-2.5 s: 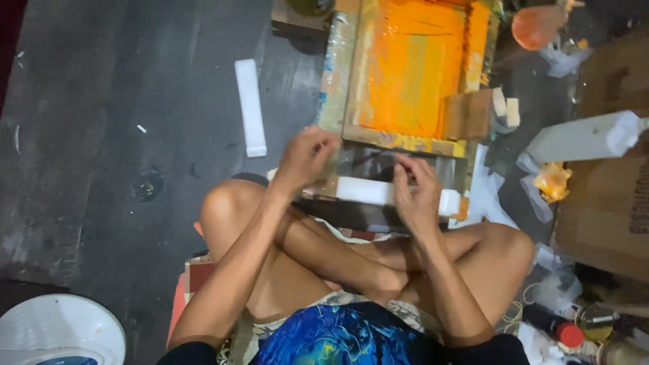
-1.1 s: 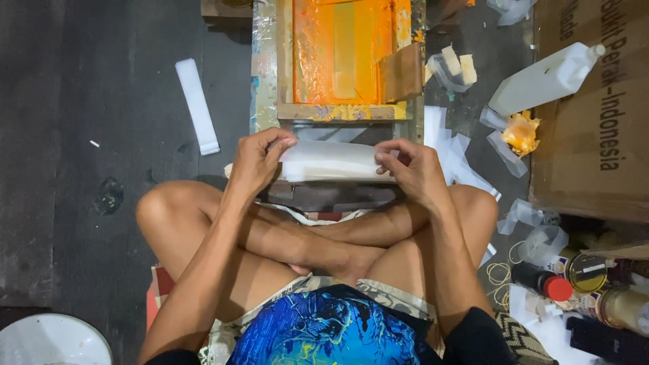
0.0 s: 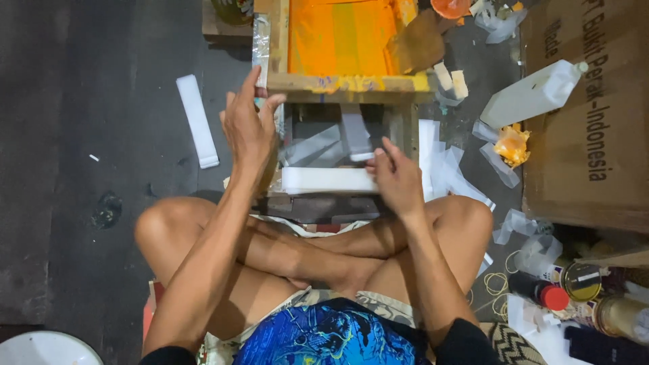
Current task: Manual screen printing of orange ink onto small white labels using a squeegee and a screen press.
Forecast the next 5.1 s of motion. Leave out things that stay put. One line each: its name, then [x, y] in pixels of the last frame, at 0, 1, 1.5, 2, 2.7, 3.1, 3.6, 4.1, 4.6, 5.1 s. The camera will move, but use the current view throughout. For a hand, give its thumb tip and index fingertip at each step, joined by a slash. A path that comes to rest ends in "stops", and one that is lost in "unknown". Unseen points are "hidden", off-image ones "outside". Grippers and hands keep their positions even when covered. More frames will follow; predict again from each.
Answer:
wooden printing screen with orange ink: [345, 35] [347, 0] outside [343, 19] [338, 53] [331, 54] stops
wooden squeegee: [416, 43] outside outside [422, 21] [390, 89] [390, 89] [332, 14] [319, 64] [328, 101] [323, 13]
white label strip: [355, 128] [339, 100] [337, 97] [336, 105] hidden hidden hidden hidden hidden hidden
left hand: [285, 95]/[259, 68] [277, 50]/[248, 20] [275, 50]/[246, 21] [275, 81]/[249, 51] [287, 135]/[277, 120] [300, 85]/[271, 81] [288, 69]/[272, 66] [285, 67]/[269, 66] [282, 65]/[267, 61] [285, 63]/[269, 59]
right hand: [379, 154]/[384, 143] [343, 157]/[342, 151] [345, 152]/[343, 146] [350, 162]/[344, 152] [354, 160]/[347, 155] [382, 112]/[414, 89] [340, 29]/[335, 22] [329, 79]/[330, 85] [348, 118]/[332, 108] [338, 29]/[322, 21]

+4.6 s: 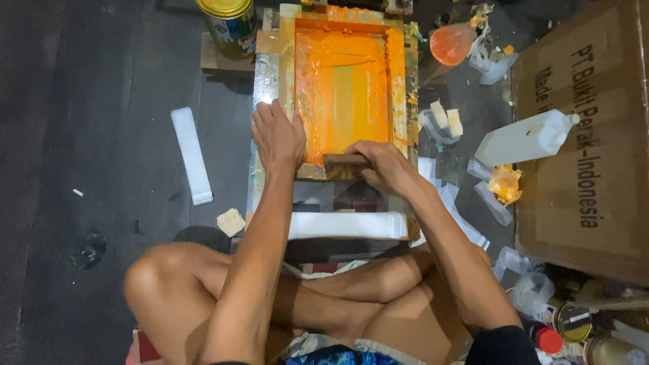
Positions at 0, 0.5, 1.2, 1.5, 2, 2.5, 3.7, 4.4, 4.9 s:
wooden squeegee: [348, 162] [345, 71] [345, 158] [345, 80] [340, 139] [342, 153] [341, 140] [339, 149] [340, 144]
right hand: [362, 170]/[347, 159] [354, 80]/[339, 73] [362, 167]/[344, 158] [358, 94]/[344, 83] [357, 152]/[340, 138] [360, 164]/[340, 152] [360, 150]/[342, 138] [356, 162]/[340, 148] [356, 145]/[339, 140]

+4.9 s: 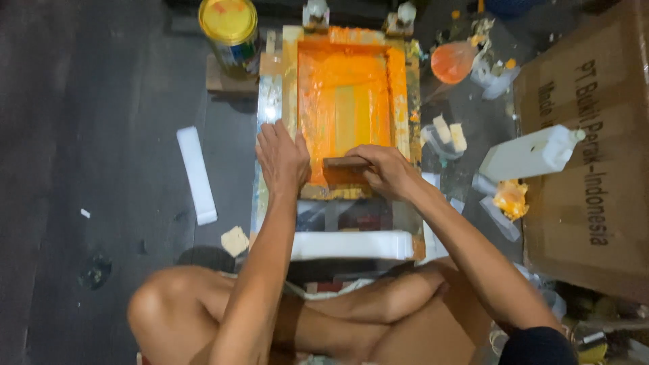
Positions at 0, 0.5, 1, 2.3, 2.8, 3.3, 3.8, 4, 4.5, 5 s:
wooden squeegee: [347, 165] [348, 114] [349, 184] [349, 180] [346, 98] [350, 183] [348, 141] [344, 99] [349, 183] [348, 150]
right hand: [362, 164]/[346, 159] [355, 121]/[346, 116] [364, 189]/[348, 177] [363, 190]/[347, 180] [357, 104]/[343, 95] [368, 189]/[348, 178] [357, 146]/[340, 140] [353, 106]/[341, 98] [370, 191]/[350, 178] [362, 157]/[335, 145]

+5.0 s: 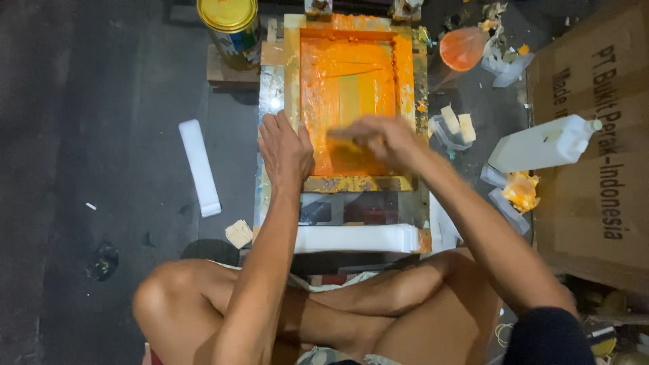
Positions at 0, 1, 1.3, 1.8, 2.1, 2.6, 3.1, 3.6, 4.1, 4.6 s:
wooden printing screen with orange ink: [348, 103] [348, 103] [348, 103] [348, 103] [348, 103] [348, 103] [348, 103] [348, 103] [348, 103] [361, 107]
wooden squeegee: [352, 136] [352, 174] [348, 94] [351, 156] [353, 161] [353, 87] [353, 164] [365, 143] [409, 141] [421, 151]
left hand: [303, 123]/[287, 117] [299, 122]/[282, 115] [300, 122]/[284, 116] [300, 120]/[285, 115] [300, 122]/[285, 116] [303, 123]/[289, 118] [299, 121]/[286, 115] [302, 122]/[284, 115] [306, 121]/[289, 113] [324, 191]/[299, 151]
right hand: [366, 143]/[339, 131] [369, 178]/[348, 171] [361, 104]/[345, 92] [369, 162]/[350, 151] [371, 169]/[351, 158] [363, 94]/[349, 85] [372, 171]/[349, 162] [376, 156]/[361, 139] [407, 146]/[420, 140] [424, 195]/[427, 185]

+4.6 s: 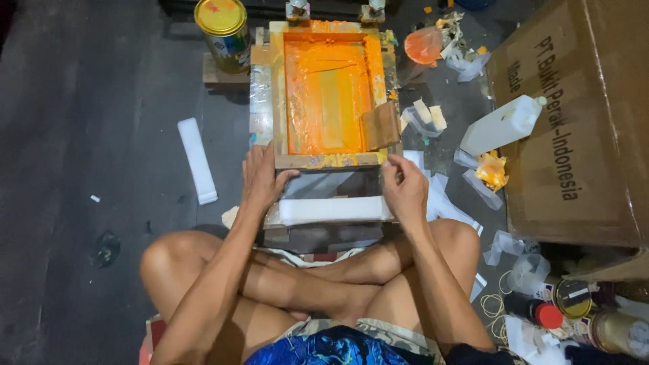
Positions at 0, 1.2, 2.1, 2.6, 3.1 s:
wooden printing screen with orange ink: [329, 95] [334, 60] [326, 94] [336, 88] [336, 88]
wooden squeegee: [380, 127] [405, 60] [382, 121] stops
white label strip: hidden [324, 147] [356, 179] [275, 133] [181, 131]
left hand: [300, 170]/[277, 136] [291, 104]/[258, 74] [296, 167]/[275, 142] [164, 141]/[175, 145] [186, 145]/[192, 148]
right hand: [386, 165]/[389, 158] [334, 191]/[331, 188] [415, 151]/[400, 150] [299, 135]/[291, 126] [195, 170]/[197, 149]

